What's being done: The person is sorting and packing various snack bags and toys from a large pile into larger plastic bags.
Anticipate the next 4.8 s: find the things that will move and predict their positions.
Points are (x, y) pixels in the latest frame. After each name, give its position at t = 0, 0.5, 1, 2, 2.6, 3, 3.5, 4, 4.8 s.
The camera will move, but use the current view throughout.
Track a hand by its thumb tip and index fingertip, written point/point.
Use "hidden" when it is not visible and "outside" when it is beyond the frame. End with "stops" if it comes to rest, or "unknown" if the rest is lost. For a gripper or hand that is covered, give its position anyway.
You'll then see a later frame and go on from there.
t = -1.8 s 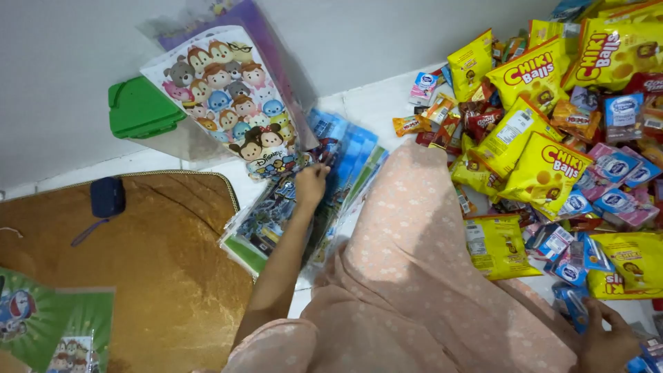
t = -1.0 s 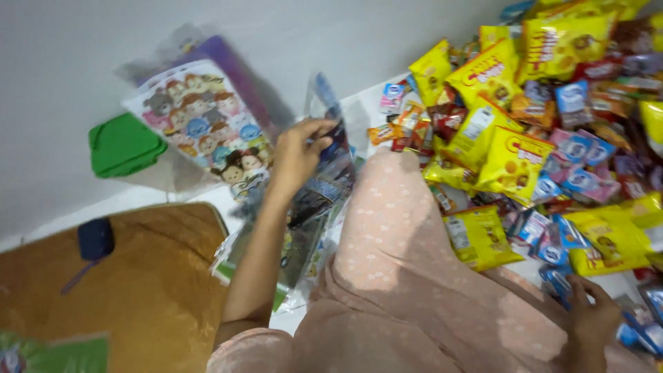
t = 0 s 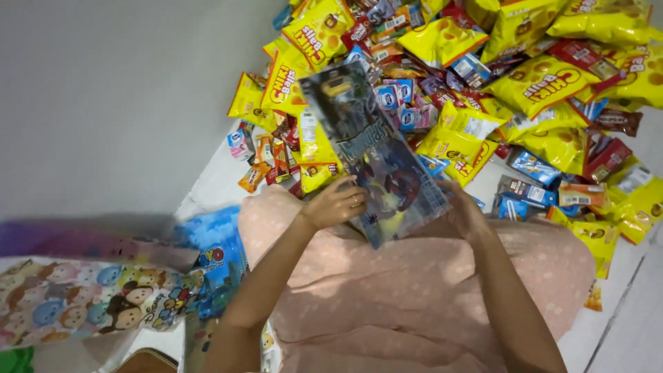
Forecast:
Spider-Man plastic gift bag: (373, 152) (387, 159) (389, 136) (381, 129) (376, 129) (375, 127) (375, 127) (366, 118) (387, 122)
small blue milk carton: (466, 201) (466, 201) (466, 201) (466, 201) (452, 198) (466, 193) (426, 168) (388, 169) (404, 177)
left hand: (367, 205)/(362, 206) (341, 176)/(347, 183) (357, 188)/(358, 179) (364, 206)/(358, 183) (351, 188)/(361, 175) (349, 188)/(367, 172) (350, 190)/(369, 170) (339, 179)/(354, 157) (351, 184)/(369, 162)
right hand: (456, 177)/(436, 176) (412, 242)/(408, 226) (435, 186)/(445, 172) (418, 184)/(434, 183) (448, 213)/(462, 187) (455, 201)/(482, 188) (437, 183)/(448, 158) (405, 176)/(403, 156) (422, 188)/(419, 166)

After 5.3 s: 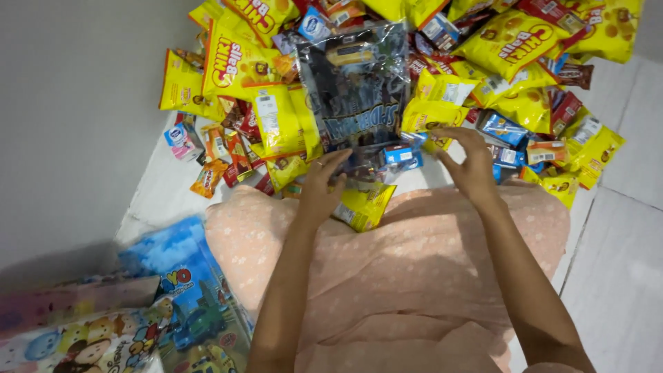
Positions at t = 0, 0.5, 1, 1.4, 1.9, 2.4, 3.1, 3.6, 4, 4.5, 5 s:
red snack packet: (472, 117) (472, 117) (469, 123) (466, 128) (462, 137) (366, 161) (365, 152) stops
slim orange wafer bar: hidden hidden hidden hidden hidden hidden hidden hidden hidden (461, 101) (360, 167)
yellow Chiki Balls snack bag: (444, 89) (444, 89) (444, 89) (444, 89) (444, 89) (444, 89) (428, 115) (454, 154) stops
left hand: (339, 173)/(350, 148) (346, 175)/(352, 150) (351, 170)/(345, 151) (354, 169)/(350, 149) (346, 166)/(351, 150) (342, 163)/(346, 148) (345, 156)/(351, 141) stops
right hand: (433, 153)/(434, 133) (458, 146)/(461, 121) (447, 123)/(454, 111) (449, 137)/(464, 121) (472, 143)/(487, 133) (386, 148)/(392, 135) (443, 83)/(440, 99) (510, 102)/(496, 128) (412, 100)/(417, 104) (498, 90)/(493, 97) (395, 144)/(390, 137)

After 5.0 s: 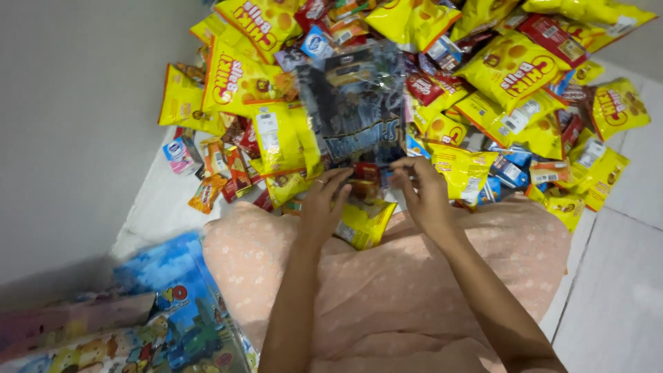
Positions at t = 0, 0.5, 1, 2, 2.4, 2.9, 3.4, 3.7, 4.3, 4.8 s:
Spider-Man plastic gift bag: (354, 114) (365, 113) (364, 115) (354, 121) (356, 121) (357, 121) (377, 149) (423, 208) (382, 159) (354, 110)
small orange snack packet with barcode: (549, 172) (543, 172) (486, 173) (353, 175) (352, 177) (352, 177) hidden hidden hidden hidden
left hand: (347, 183)/(352, 168) (351, 187)/(359, 174) (350, 186)/(354, 175) (325, 181)/(333, 170) (330, 190)/(328, 175) (328, 189)/(322, 180) (298, 169)/(295, 158) (273, 171)/(246, 162) (275, 101)/(247, 77) (348, 184)/(321, 182)
right hand: (400, 171)/(395, 164) (527, 170)/(545, 159) (533, 168)/(560, 166) (355, 196)/(355, 186) (427, 173)/(413, 158) (419, 174)/(415, 173) (476, 144)/(476, 147) (613, 143)/(583, 128) (459, 104)/(482, 83) (387, 181)/(406, 167)

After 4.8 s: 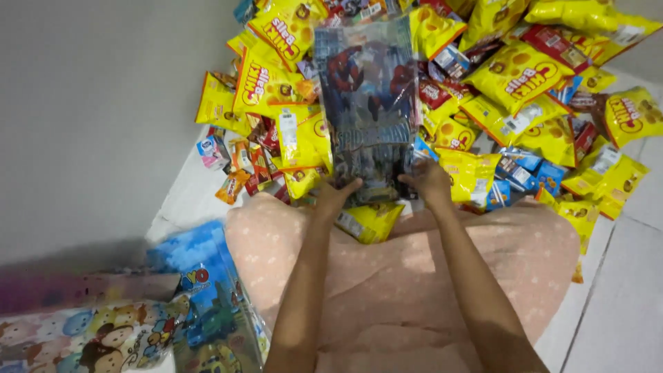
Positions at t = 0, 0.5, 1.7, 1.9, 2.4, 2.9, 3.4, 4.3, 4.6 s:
Spider-Man plastic gift bag: (369, 112) (386, 121) (396, 125) (391, 126) (367, 110) (360, 123) (383, 109) (380, 110) (366, 118)
left hand: (360, 178)/(336, 179) (377, 182)/(358, 175) (383, 199)/(349, 176) (376, 185)/(351, 166) (372, 194)/(353, 172) (319, 159)/(323, 160) (375, 219)/(347, 167) (367, 190)/(353, 165) (375, 211)/(364, 170)
right hand: (398, 179)/(418, 168) (389, 191)/(404, 182) (411, 194)/(411, 191) (395, 200)/(407, 182) (395, 187)/(413, 168) (376, 204)/(391, 186) (387, 187)/(406, 174) (395, 190)/(419, 161) (385, 193)/(410, 166)

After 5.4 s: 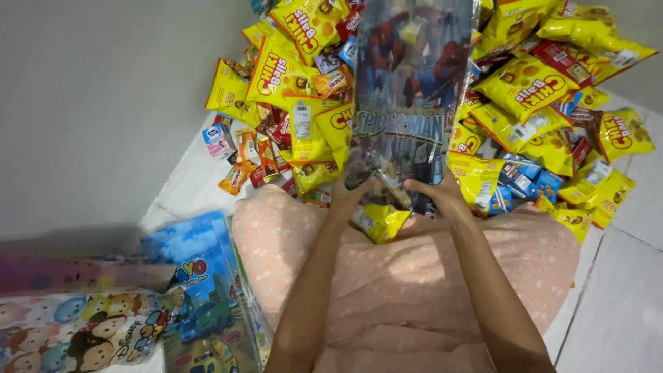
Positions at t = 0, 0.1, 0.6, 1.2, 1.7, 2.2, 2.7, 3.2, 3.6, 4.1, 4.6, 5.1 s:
Spider-Man plastic gift bag: (407, 104) (403, 108) (411, 103) (394, 109) (406, 101) (400, 100) (394, 101) (408, 101) (420, 76) (434, 96) (425, 108) (446, 132)
left hand: (372, 178)/(355, 163) (383, 182)/(358, 165) (382, 203)/(370, 156) (391, 206)/(355, 175) (390, 193)/(363, 170) (393, 210)/(359, 166) (387, 211)/(367, 167) (361, 169)/(363, 169) (360, 130)/(357, 135) (365, 152)/(359, 142) (375, 145)/(363, 138) (415, 54)/(406, 28)
right hand: (408, 187)/(428, 169) (400, 187)/(422, 164) (412, 194)/(430, 162) (419, 207)/(425, 167) (413, 191)/(426, 157) (430, 177)/(439, 160) (418, 194)/(428, 165) (428, 206)/(436, 162) (420, 165)/(429, 135) (421, 180)/(425, 152) (433, 150)/(440, 141) (500, 77)/(517, 44)

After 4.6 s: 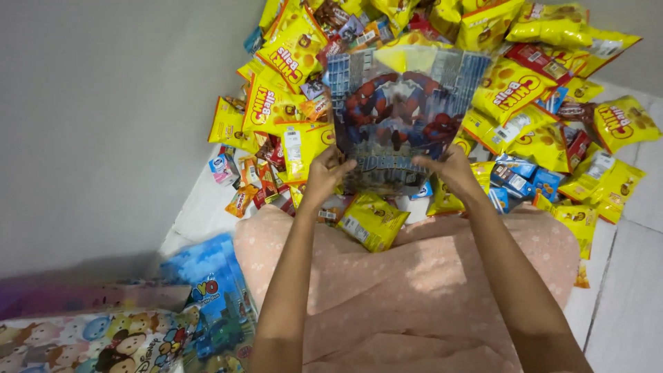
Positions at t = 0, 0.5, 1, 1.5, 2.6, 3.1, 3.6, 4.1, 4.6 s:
Spider-Man plastic gift bag: (399, 122) (397, 146) (398, 155) (395, 156) (393, 152) (411, 143) (409, 144) (404, 147) (404, 149)
yellow Chiki Balls snack bag: (461, 188) (461, 188) (461, 188) (461, 188) (461, 188) (461, 188) (462, 191) (474, 194) (656, 27)
left hand: (356, 160)/(346, 155) (355, 82)/(342, 62) (342, 93)/(350, 95) (342, 111)/(347, 123) (332, 83)/(356, 89) (340, 114)/(370, 83) (335, 122)/(361, 80) (334, 125)/(359, 84) (339, 117)/(375, 84)
right hand: (410, 161)/(417, 151) (439, 92)/(445, 62) (453, 99)/(442, 93) (419, 58)/(431, 87) (428, 136)/(428, 136) (434, 183)/(453, 157) (449, 175)/(494, 154) (462, 195)/(479, 179) outside

